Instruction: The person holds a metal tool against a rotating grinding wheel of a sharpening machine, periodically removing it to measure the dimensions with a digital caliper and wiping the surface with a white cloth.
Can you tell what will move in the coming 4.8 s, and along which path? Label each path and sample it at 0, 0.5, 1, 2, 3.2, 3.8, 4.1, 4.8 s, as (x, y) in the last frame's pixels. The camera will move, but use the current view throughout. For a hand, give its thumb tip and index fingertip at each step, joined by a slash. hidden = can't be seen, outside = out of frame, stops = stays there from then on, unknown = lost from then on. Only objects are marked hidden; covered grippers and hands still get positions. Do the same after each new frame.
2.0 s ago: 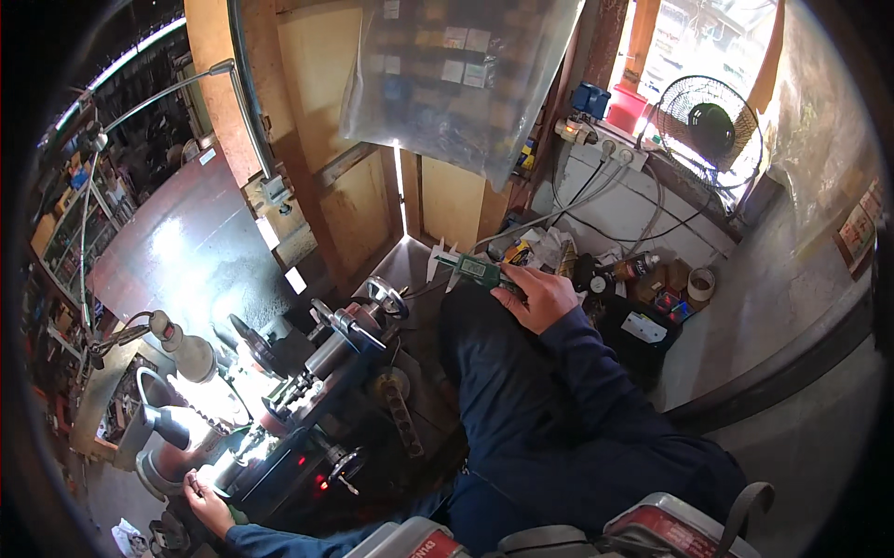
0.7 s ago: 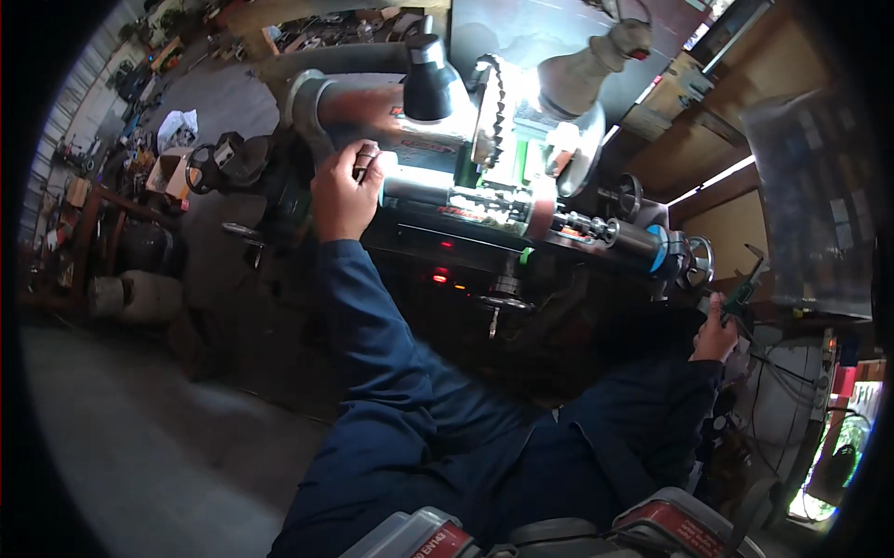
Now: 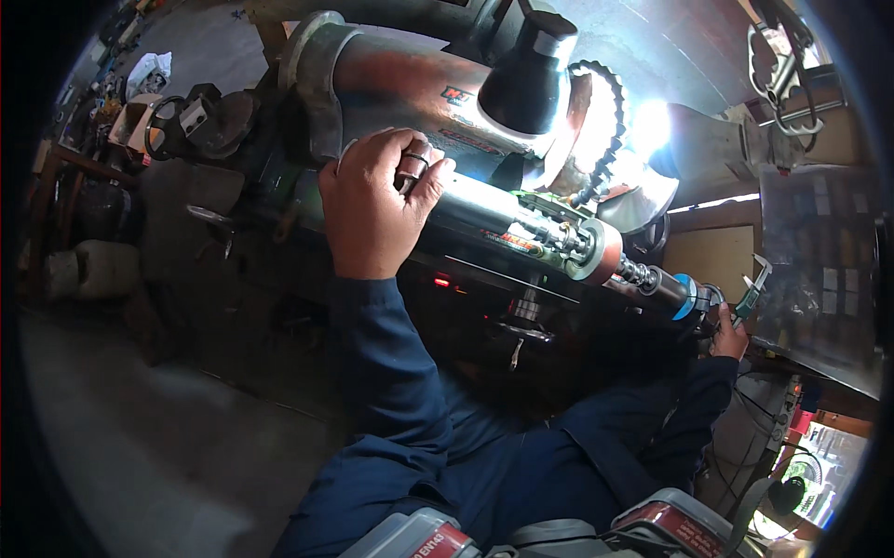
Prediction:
green digital caliper: (749, 300) (763, 316) (579, 301) (563, 289) (570, 290) stops
camshaft and spindle assembly: (595, 252) (592, 254) (572, 254) (551, 243) (544, 243) (540, 245) stops
left hand: (446, 163)/(420, 147) (447, 169)/(421, 150) (435, 174)/(416, 153) (441, 184)/(419, 158) stops
right hand: (727, 304)/(724, 311) (738, 345)/(734, 313) (583, 344)/(548, 328) (572, 325)/(518, 338) (578, 326)/(531, 357) (581, 324)/(534, 355) stops

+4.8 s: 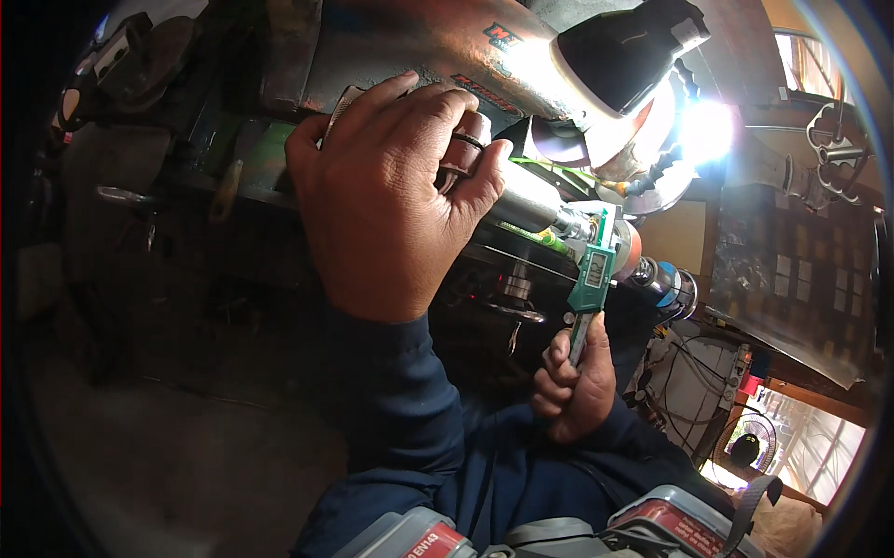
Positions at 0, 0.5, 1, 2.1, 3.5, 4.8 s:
green digital caliper: (595, 273) (592, 275) (593, 275) (673, 338) (584, 425) hidden
camshaft and spindle assembly: (624, 250) (622, 247) (620, 246) (591, 238) (371, 105) (528, 189)
left hand: (491, 147)/(466, 105) (490, 148)/(467, 104) (490, 145)/(469, 103) (430, 116)/(413, 83) (277, 12)/(266, 16) (420, 52)/(393, 53)
right hand: (607, 312)/(562, 352) (605, 314)/(556, 353) (605, 314)/(557, 353) (665, 373)/(652, 365) (595, 433)/(585, 439) (520, 350)/(515, 304)

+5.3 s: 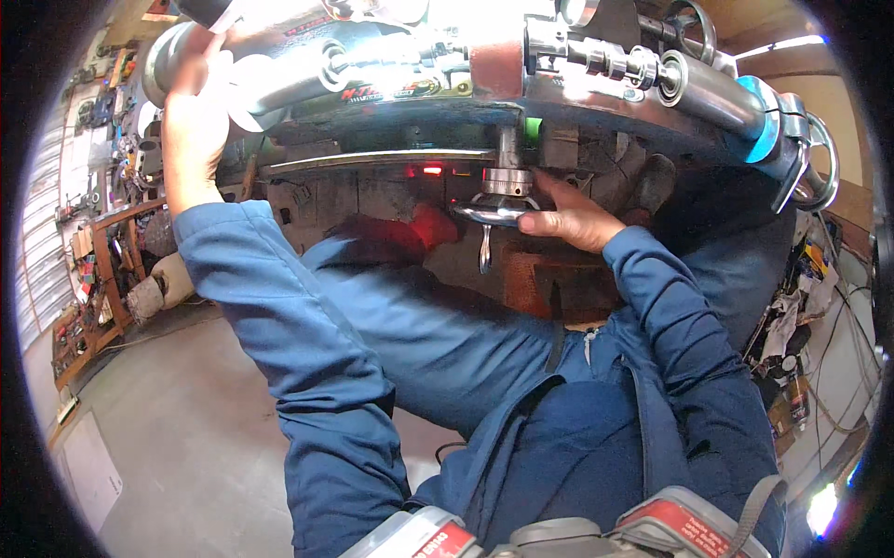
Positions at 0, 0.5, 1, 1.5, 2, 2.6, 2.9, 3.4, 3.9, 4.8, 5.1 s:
chrome spindle-end handwheel: (814, 163) (814, 163) (814, 163) (814, 163) (810, 145) (806, 137) (807, 139) (811, 142) (802, 142) (817, 155) (803, 146)
camshaft and spindle assembly: (496, 64) (499, 64) (499, 63) (502, 64) (521, 48) (526, 40) (531, 39) (533, 35) (555, 31) (602, 24) (559, 22)
left hand: (221, 58)/(228, 65) (221, 56)/(226, 71) (224, 55)/(231, 63) (243, 48)/(235, 60) (258, 29)/(249, 41) (263, 35)/(250, 36) (264, 30)/(252, 29) (259, 25)/(248, 30) (225, 50)/(217, 55) (233, 48)/(217, 62) (224, 52)/(211, 64)
right hand: (521, 224)/(518, 174) (507, 225)/(506, 177) (503, 226)/(508, 175) (694, 227)/(698, 160) (805, 164)/(821, 149) (796, 163)/(822, 157) (803, 163)/(826, 155) (817, 153)/(830, 132) (816, 106)/(808, 95) (798, 95)/(796, 107) (808, 96)/(799, 93)

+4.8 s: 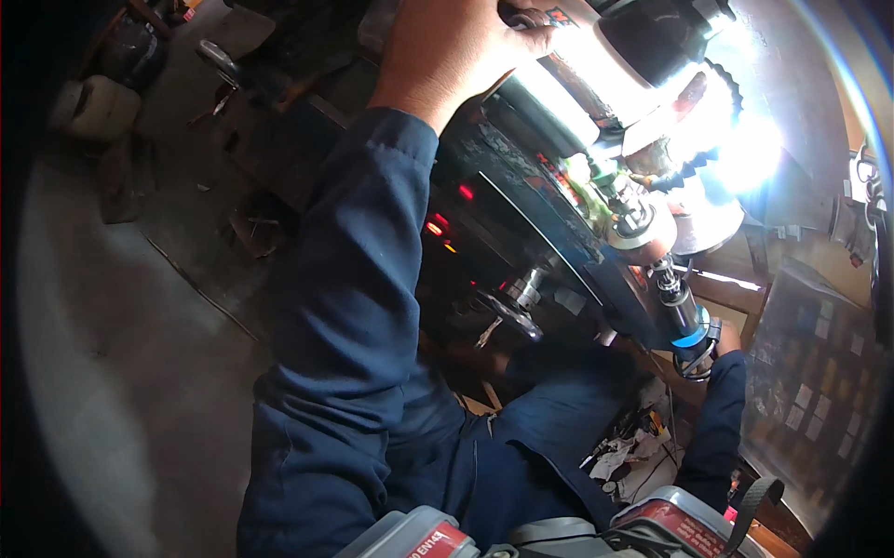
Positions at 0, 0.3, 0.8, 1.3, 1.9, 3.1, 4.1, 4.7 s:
camshaft and spindle assembly: (645, 234) (638, 225) (636, 225) (622, 216) (617, 217) (613, 216) (639, 225) (647, 226)
left hand: (537, 23)/(505, 1) (539, 18)/outside (546, 20)/(511, 3) (523, 24)/(500, 1) (517, 23)/outside (522, 21)/outside (545, 15)/(507, 2) (530, 15)/outside
right hand: (705, 319)/(698, 325) (716, 326)/(710, 321) (690, 365)/(687, 355) (683, 346)/(680, 339) (670, 305)/(674, 302) (662, 351)/(668, 340) (708, 312)/(697, 328) (709, 306)/(700, 321)

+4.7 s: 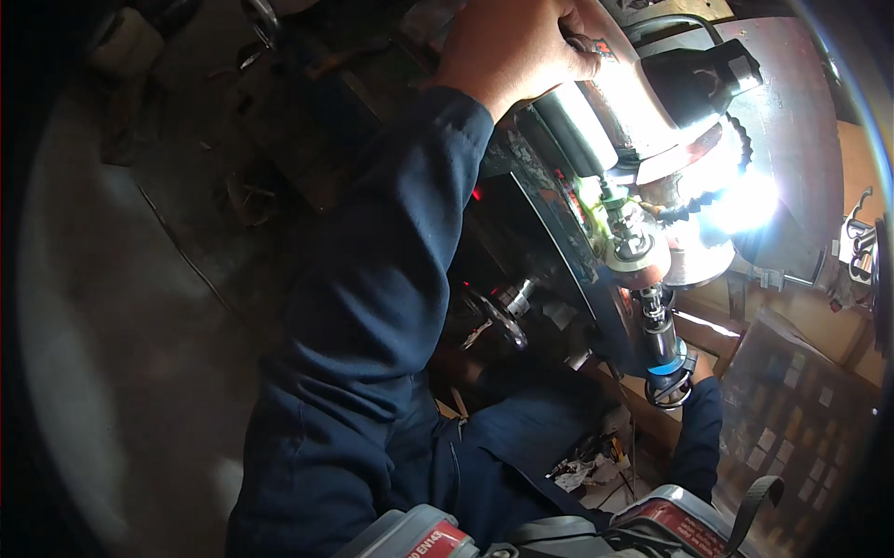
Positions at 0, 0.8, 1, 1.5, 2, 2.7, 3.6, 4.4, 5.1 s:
chrome spindle-end handwheel: (669, 388) (671, 386) (672, 385) (670, 383) (665, 381) (668, 384) (668, 389) (662, 375) (647, 397)
camshaft and spindle assembly: (638, 257) (635, 255) (637, 253) (631, 251) (622, 244) (629, 248) (639, 254) (634, 258) (596, 285)
left hand: (579, 46)/(563, 25) (583, 49)/(562, 30) (587, 53)/(563, 30) (594, 52)/(557, 28) (589, 50)/(558, 30) (595, 50)/(562, 27) (598, 53)/(560, 32) (576, 57)/(563, 39) (529, 58)/(517, 50)
right hand: (684, 343)/(672, 356) (663, 394)/(663, 383) (650, 387)/(654, 378) (643, 370)/(648, 365) (644, 352)/(651, 348) (644, 374)/(651, 367) (693, 361)/(682, 360) (671, 333)/(664, 349) (661, 404)/(675, 395)

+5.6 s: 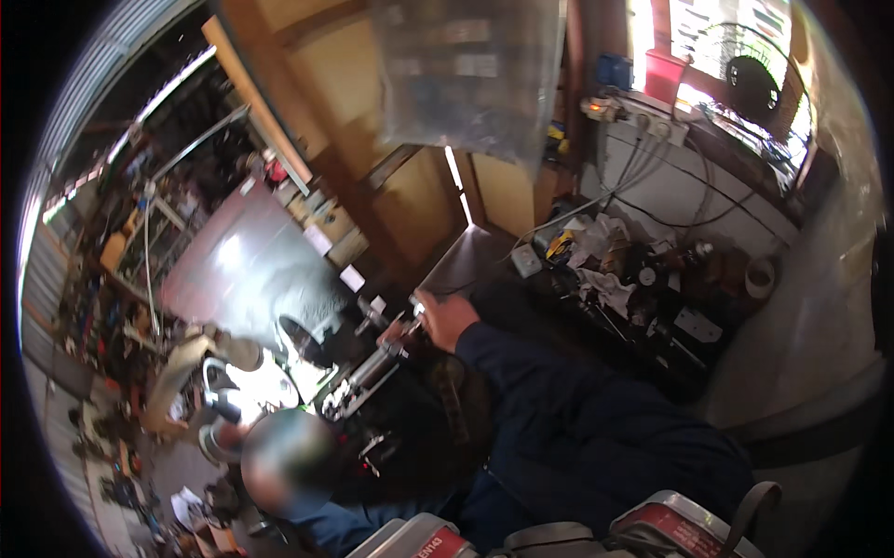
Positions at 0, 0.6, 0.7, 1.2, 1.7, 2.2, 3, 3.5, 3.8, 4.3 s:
chrome spindle-end handwheel: (420, 315) (419, 312) (418, 309) (400, 329) (409, 316) (420, 314) (444, 312) (470, 294) (486, 295) (443, 309)
camshaft and spindle assembly: (327, 410) (347, 396) (352, 386) (357, 380) (361, 374) (365, 368) (351, 427) (417, 394) (420, 396) (344, 427)
left hand: (252, 464)/(249, 463) (288, 454)/(273, 452) (294, 439)/(279, 436) (338, 351)/(324, 349) (345, 332)/(332, 334) (302, 446)/(301, 451) (336, 520)/(335, 528) (361, 515)/(358, 519) (348, 513)/(347, 520) (336, 499)/(332, 513)
right hand: (425, 317)/(423, 290) (420, 329)/(413, 301) (417, 330)/(407, 304) (390, 347)/(381, 319) (390, 332)/(387, 304) (416, 333)/(406, 309) (441, 315)/(434, 290) (457, 299)/(462, 274) (470, 297)/(473, 274) (441, 313)/(438, 289)

